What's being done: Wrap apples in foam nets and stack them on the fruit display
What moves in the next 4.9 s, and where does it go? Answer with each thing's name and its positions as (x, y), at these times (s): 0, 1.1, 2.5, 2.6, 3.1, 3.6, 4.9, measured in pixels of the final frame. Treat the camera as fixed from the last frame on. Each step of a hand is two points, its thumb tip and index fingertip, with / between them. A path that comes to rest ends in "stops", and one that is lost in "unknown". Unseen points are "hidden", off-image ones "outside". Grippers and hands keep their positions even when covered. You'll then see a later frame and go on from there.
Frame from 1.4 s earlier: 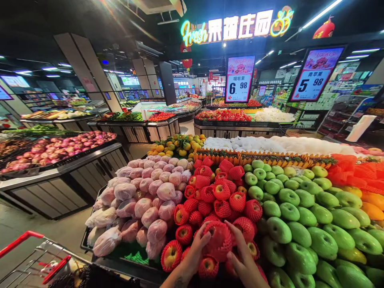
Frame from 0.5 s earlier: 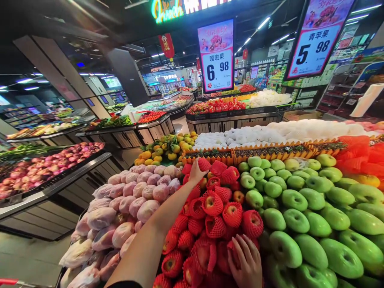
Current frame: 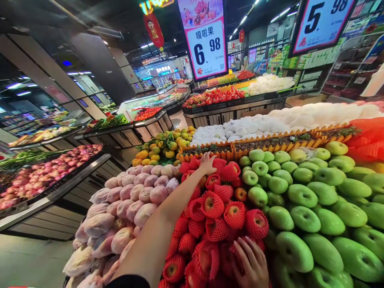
red foam net: hidden (244, 240) (291, 260) (299, 274) (288, 285) outside outside
red apple: hidden hidden hidden hidden (222, 181) (217, 287) outside
left hand: (214, 170)/(215, 158) (243, 222)/(247, 213) (235, 187)/(241, 181) (236, 188)/(242, 181) (230, 188)/(225, 177) outside/(219, 270) unknown
right hand: (237, 256)/(232, 242) (255, 246)/(254, 239) (303, 264)/(302, 255) (308, 271)/(307, 261) (294, 279)/(289, 261) outside outside/(210, 268)

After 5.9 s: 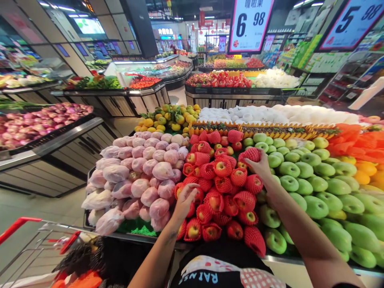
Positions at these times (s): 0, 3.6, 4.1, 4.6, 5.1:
red foam net: (250, 155) hidden (235, 136) stops
bunch of orange foam nets: (78, 281) outside (133, 202) (203, 178) (195, 185)
left hand: (196, 189)/(197, 187) outside (133, 217)/(131, 212) (203, 193)/(201, 183) (184, 188)/(183, 182)

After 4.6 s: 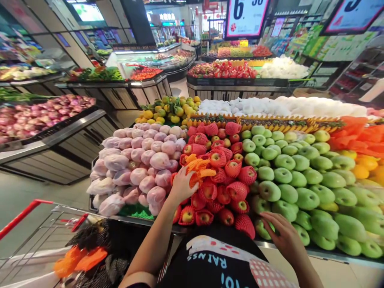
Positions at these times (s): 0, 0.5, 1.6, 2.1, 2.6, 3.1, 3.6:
bunch of orange foam nets: (198, 168) (189, 174) (188, 179) stops
orange foam net: hidden hidden (231, 223) (226, 202) (227, 209) (227, 215) (228, 221)
left hand: (197, 182)/(196, 173) (179, 177)/(178, 171) (226, 213)/(223, 209) (209, 196)/(211, 192) (194, 197)/(200, 191) (197, 195)/(201, 188) (214, 194)/(222, 189)
right hand: (264, 222)/(259, 215) (241, 201)/(236, 197) (226, 217)/(223, 208) (231, 186)/(229, 188) (232, 154)/(235, 151) (238, 150)/(241, 141) (219, 205)/(217, 188)

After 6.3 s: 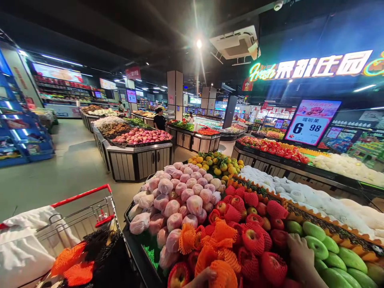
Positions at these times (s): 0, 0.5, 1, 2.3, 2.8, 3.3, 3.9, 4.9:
orange foam net: hidden hidden outside outside outside outside (291, 283) (284, 260)
yellow-red apple: hidden hidden outside outside outside outside (289, 281) hidden
right hand: (293, 250)/(283, 240) (355, 263)/(366, 265) (356, 284)/outside outside unknown

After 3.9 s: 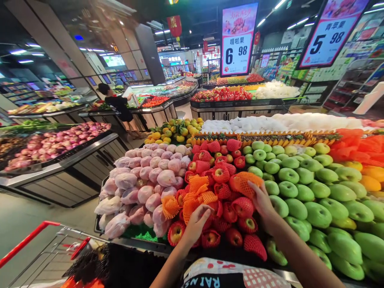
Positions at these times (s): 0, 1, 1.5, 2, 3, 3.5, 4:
orange foam net: (246, 184) (242, 174) (240, 170) stops
red apple: hidden hidden hidden hidden hidden (242, 156) (254, 217)
left hand: (212, 209)/(214, 212) (198, 200)/(201, 203) (196, 199)/(199, 201) (191, 195)/(194, 198) (192, 191)/(196, 193) (175, 192)/(178, 192) (195, 187)/(191, 186)
right hand: (249, 182)/(251, 177) (237, 169)/(239, 162) unknown

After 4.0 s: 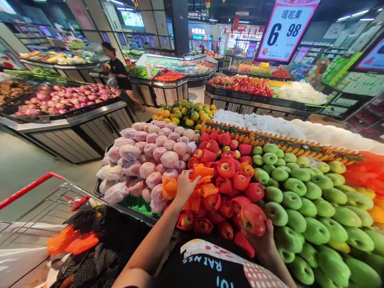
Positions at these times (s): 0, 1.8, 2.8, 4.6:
red apple: (253, 219) (217, 211) (229, 221) (225, 221)
orange foam net: (202, 172) (232, 223) (232, 222) (226, 222)
left hand: (199, 176)/(194, 173) (223, 215)/(224, 209) (224, 225)/(223, 209) (216, 203)/(212, 204)
right hand: (256, 218)/(236, 209) (221, 231)/(228, 209) (251, 222)/(241, 215) unknown

